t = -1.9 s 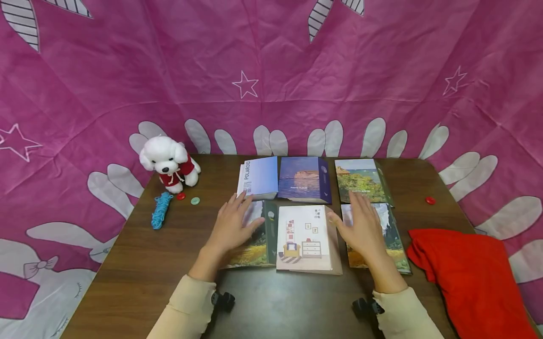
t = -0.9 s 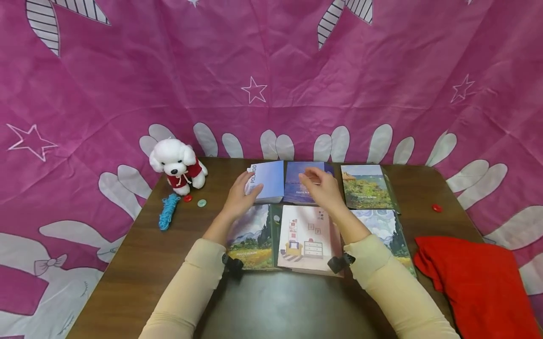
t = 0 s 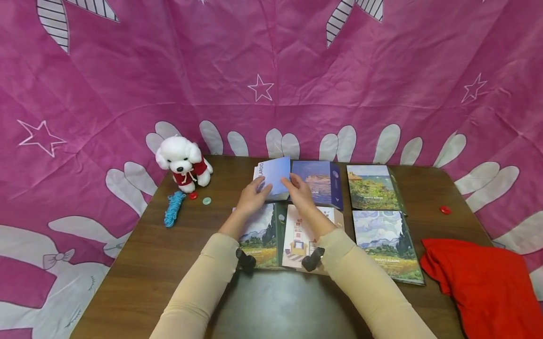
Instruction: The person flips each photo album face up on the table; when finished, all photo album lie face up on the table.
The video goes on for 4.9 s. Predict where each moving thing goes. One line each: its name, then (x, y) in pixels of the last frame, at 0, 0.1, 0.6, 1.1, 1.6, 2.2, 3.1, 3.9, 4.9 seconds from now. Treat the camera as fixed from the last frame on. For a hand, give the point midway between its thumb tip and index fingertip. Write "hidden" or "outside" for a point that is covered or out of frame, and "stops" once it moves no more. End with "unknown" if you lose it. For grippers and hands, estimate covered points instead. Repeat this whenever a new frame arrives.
light blue Polaroid photo album: (272, 178) (274, 176) (282, 169) (270, 170) (266, 179) stops
purple seascape photo album: (316, 183) (316, 183) (316, 183) (316, 183) (316, 183) (316, 183) (317, 182) (321, 181) (333, 171)
left hand: (266, 180) (270, 180) (275, 174) (257, 171) (248, 178) (274, 176) (303, 180) (307, 185) (327, 167)
right hand: (283, 174) (286, 172) (286, 169) (273, 175) (279, 179) (332, 167) (343, 178) (343, 178) (340, 168)

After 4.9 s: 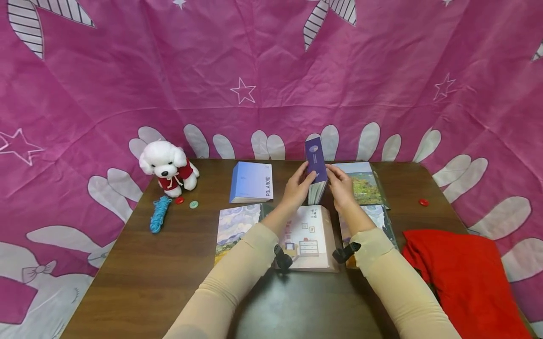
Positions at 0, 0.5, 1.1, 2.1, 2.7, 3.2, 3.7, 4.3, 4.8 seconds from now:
purple seascape photo album: (316, 169) (304, 171) (306, 182) stops
green coastal cliff photo album: (360, 184) (360, 184) (360, 184) (360, 184) (358, 184) (362, 177) (359, 169) (348, 172) (355, 183)
left hand: (310, 166) (299, 166) (287, 177) (324, 175) (348, 184) (353, 186) (352, 167) (347, 168) (348, 177)
right hand: (323, 166) (313, 179) (323, 182) (378, 169) (382, 185) (381, 178) (369, 165) (358, 176) (373, 181)

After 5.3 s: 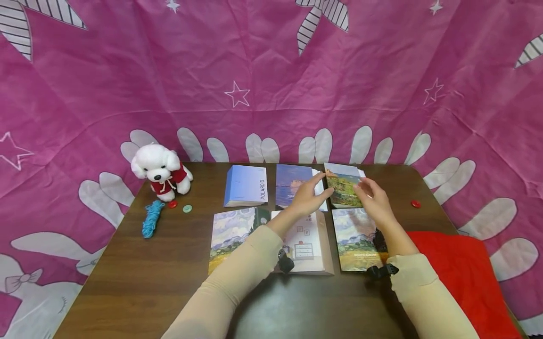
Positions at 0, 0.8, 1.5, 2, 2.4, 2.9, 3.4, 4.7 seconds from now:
wheat field painting photo album: (238, 241) (238, 241) (238, 241) (238, 241) (241, 240) (251, 237) (265, 229) (241, 230)
left hand: (327, 180) (284, 205) (253, 221) (235, 227) (226, 230) (240, 231) (254, 219) (222, 213)
right hand: (356, 182) (305, 206) (276, 221) (258, 228) (262, 229) (270, 227) (280, 213) (260, 219)

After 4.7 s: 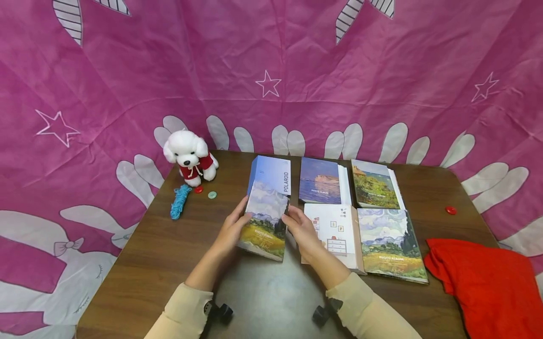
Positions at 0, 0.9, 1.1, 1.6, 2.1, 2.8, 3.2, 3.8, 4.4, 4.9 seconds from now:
pink room-illustration photo album: (331, 237) (331, 237) (331, 237) (331, 237) (327, 236) (319, 235) (330, 233) (346, 229) (328, 225) (317, 224)
left hand: (247, 204) (258, 201) (270, 199) (296, 212) (304, 224) (307, 227) (319, 231) (330, 224) (317, 213) (313, 215)
right hand: (282, 212) (300, 207) (321, 205) (364, 211) (351, 220) (340, 221) (352, 219) (354, 213) (337, 208) (335, 215)

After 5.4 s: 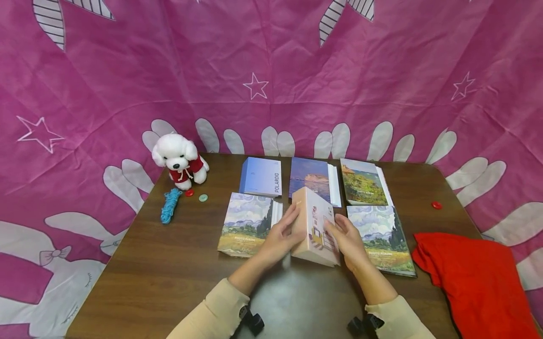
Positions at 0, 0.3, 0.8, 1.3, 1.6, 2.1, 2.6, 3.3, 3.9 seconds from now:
wheat field painting photo album: (380, 239) (380, 239) (380, 239) (380, 239) (380, 239) (380, 239) (381, 239) (390, 234) (386, 230)
left hand: (300, 220) (299, 221) (292, 223) (296, 211) (312, 208) (345, 219) (369, 236) (383, 242) (378, 220)
right hand: (328, 219) (330, 221) (332, 219) (341, 215) (354, 212) (389, 211) (401, 223) (411, 219) (394, 214)

